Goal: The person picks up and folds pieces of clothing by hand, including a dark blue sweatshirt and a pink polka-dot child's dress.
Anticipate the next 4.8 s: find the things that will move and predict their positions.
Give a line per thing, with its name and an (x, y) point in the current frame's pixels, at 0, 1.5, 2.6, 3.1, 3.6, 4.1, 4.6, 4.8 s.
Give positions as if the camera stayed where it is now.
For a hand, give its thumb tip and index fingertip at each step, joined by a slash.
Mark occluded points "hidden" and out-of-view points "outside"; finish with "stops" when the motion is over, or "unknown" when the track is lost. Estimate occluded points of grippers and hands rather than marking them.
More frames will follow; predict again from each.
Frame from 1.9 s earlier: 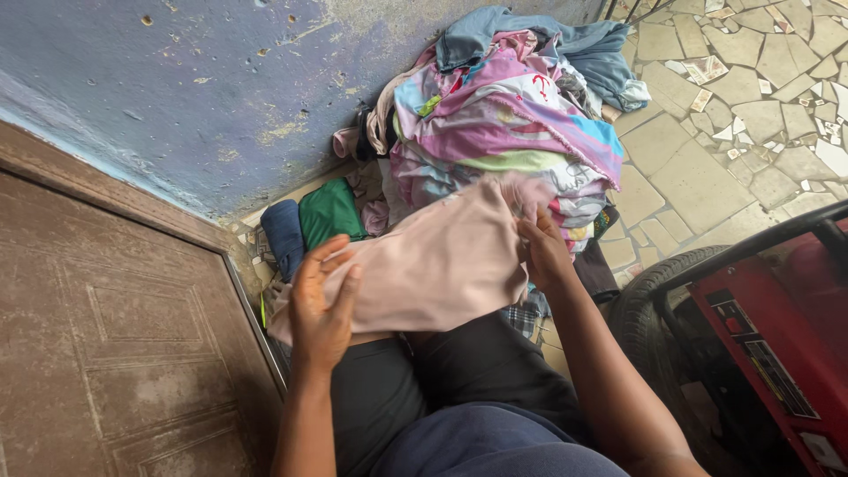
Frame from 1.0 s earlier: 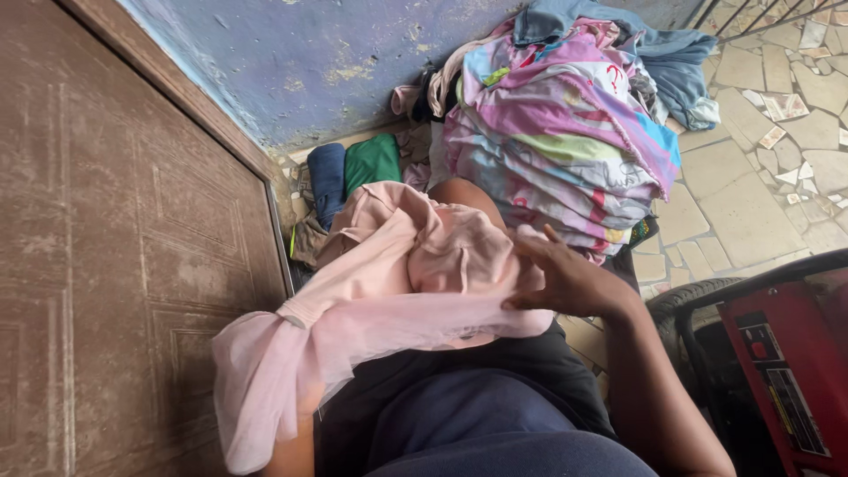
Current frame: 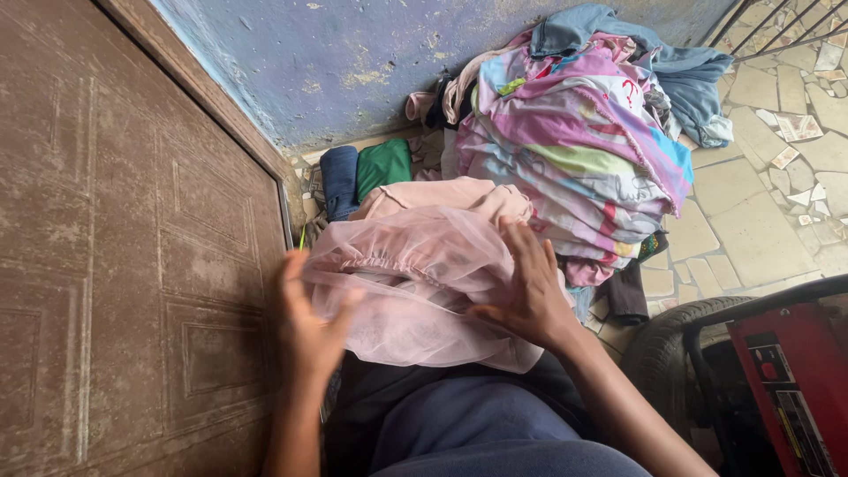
pink polka-dot child's dress: (417, 276) (452, 281) (451, 272) (459, 248) (453, 265) (451, 265) (452, 276) (459, 286)
left hand: (357, 295)/(302, 255) (331, 196)/(324, 182) (429, 255)/(399, 208) (335, 197)/(353, 185) (431, 238)/(405, 201) (400, 318)/(391, 318) (420, 313)/(392, 284) (473, 275)/(465, 255)
right hand: (475, 310)/(507, 226) (573, 271)/(551, 238) (465, 248)/(481, 234) (602, 166)/(559, 149) (484, 224)/(485, 209) (495, 222)/(491, 205) (546, 217)/(533, 222) (562, 237)/(541, 217)

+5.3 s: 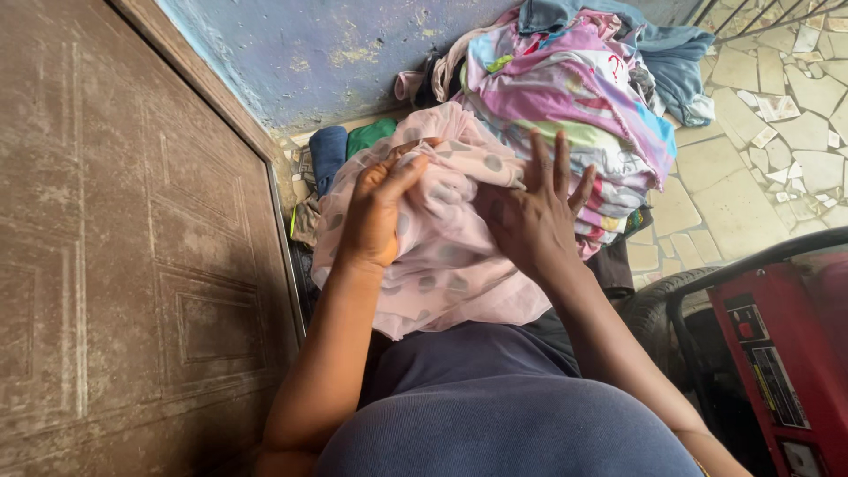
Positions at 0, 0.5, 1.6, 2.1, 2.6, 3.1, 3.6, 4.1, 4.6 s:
left hand: (412, 166)/(432, 157) (420, 202)/(426, 195) (462, 237)/(447, 211) (382, 225)/(379, 211) (365, 218)/(383, 208) (427, 243)/(434, 263) (456, 283)/(409, 195) (336, 203)/(327, 207) (431, 196)/(421, 195)
right hand: (479, 219)/(482, 196) (471, 227)/(471, 215) (467, 186)/(492, 192) (425, 168)/(429, 177) (486, 207)/(498, 176) (452, 235)/(459, 222) (488, 215)/(497, 210) (615, 104)/(626, 105) (458, 196)/(475, 172)

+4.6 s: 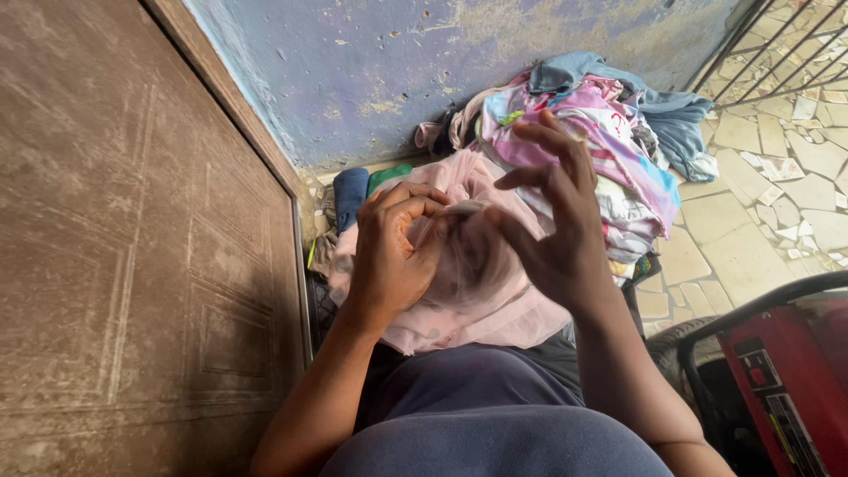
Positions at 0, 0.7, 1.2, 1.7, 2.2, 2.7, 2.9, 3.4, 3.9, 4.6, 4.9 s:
left hand: (453, 216)/(444, 216) (458, 230)/(465, 235) (464, 241)/(479, 246) (526, 318)/(489, 222) (471, 254)/(463, 228) (427, 255)/(437, 214) (495, 260)/(464, 224) (462, 222)/(476, 227) (499, 287)/(493, 219) (486, 296)/(469, 228) (436, 250)/(435, 238)
right hand: (478, 215)/(494, 195) (488, 262)/(486, 243) (497, 257)/(490, 246) (503, 253)/(507, 249) (634, 207)/(628, 212) (548, 204)/(548, 208) (516, 225)/(520, 226) (506, 270)/(514, 264) (514, 253)/(520, 245) (539, 221)/(531, 205) (572, 208)/(555, 199)

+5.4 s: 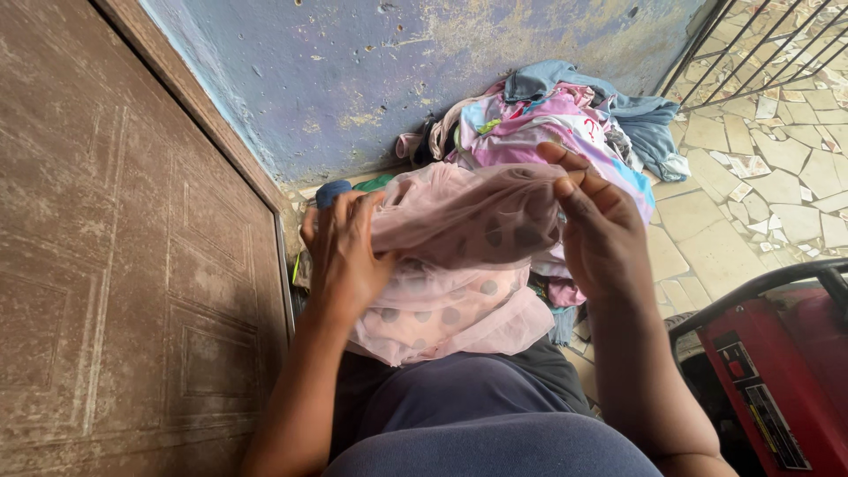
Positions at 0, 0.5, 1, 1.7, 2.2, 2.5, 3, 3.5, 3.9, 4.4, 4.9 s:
pink polka-dot child's dress: (448, 262) (430, 250) (432, 252) (428, 250) (453, 255) (452, 257) (439, 253) (437, 256) (430, 254) (430, 251) (426, 259)
left hand: (388, 243)/(376, 196) (470, 262)/(465, 269) (457, 268)/(457, 261) (460, 292)/(476, 260) (357, 238)/(370, 222) (354, 230)/(360, 199) (467, 255)/(471, 224) (443, 253)/(444, 248) (463, 273)/(453, 244) (431, 296)/(433, 299) (434, 279)/(430, 227)
right hand: (570, 183)/(545, 171) (486, 261)/(498, 237) (517, 255)/(513, 244) (497, 285)/(481, 247) (595, 214)/(585, 178) (555, 202)/(572, 193) (539, 219)/(560, 207) (549, 214)/(558, 202) (470, 275)/(466, 241) (531, 237)/(490, 247) (458, 274)/(457, 261)

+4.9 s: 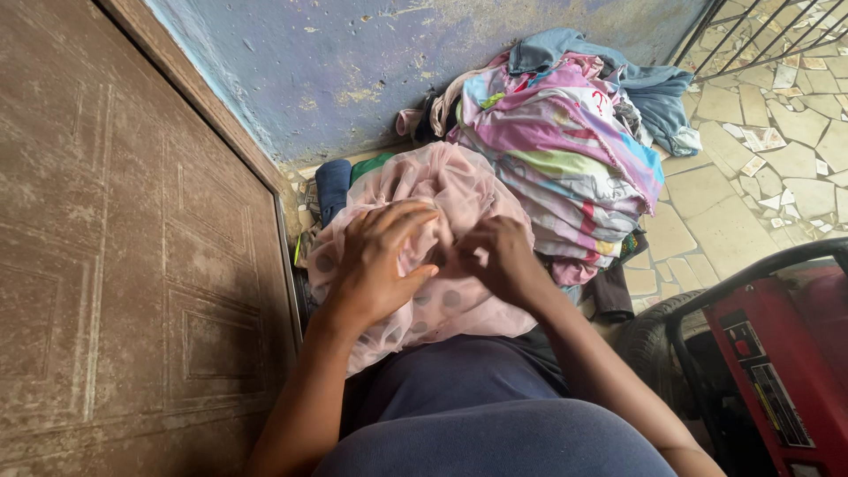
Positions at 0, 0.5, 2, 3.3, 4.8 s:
pink polka-dot child's dress: (424, 249) (423, 260) (417, 272) (423, 292) (410, 269)
left hand: (433, 270)/(427, 217) (350, 374)/(348, 340) (415, 237)/(433, 241) (427, 250)/(429, 245) (490, 304)/(478, 307)
right hand: (458, 264)/(456, 250) (473, 219)/(475, 205) (455, 260)/(464, 251) (482, 281)/(481, 267) (496, 262)/(501, 256)

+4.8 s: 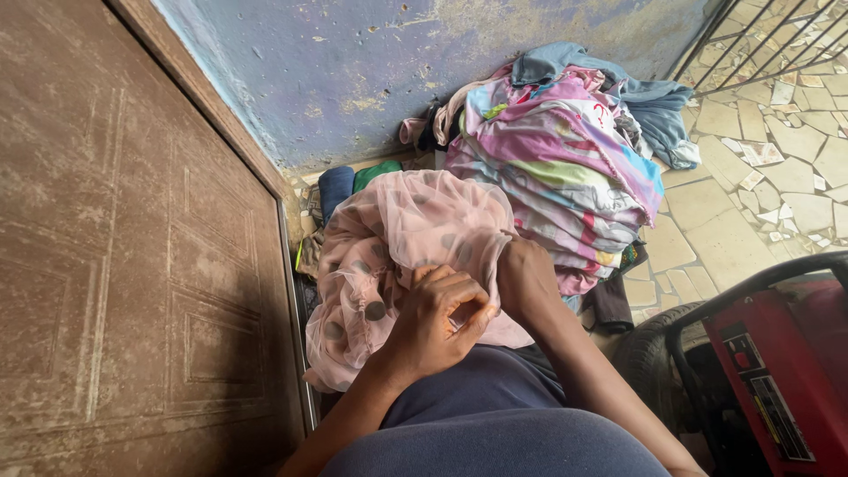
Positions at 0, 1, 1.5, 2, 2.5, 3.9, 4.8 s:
pink polka-dot child's dress: (413, 272) (434, 277) (432, 271) (417, 272) (436, 274) (424, 267) (437, 266)
left hand: (492, 307)/(480, 310) (412, 246)/(423, 213) (448, 252)/(428, 272) (509, 309)/(489, 311) (427, 263)/(439, 229) (488, 255)/(478, 259) (470, 314)/(463, 245)
right hand: (497, 268)/(502, 261) (541, 248)/(539, 236) (541, 227)/(533, 214) (515, 281)/(517, 288) (526, 254)/(516, 233) (553, 273)/(542, 268) (535, 270)/(533, 246)

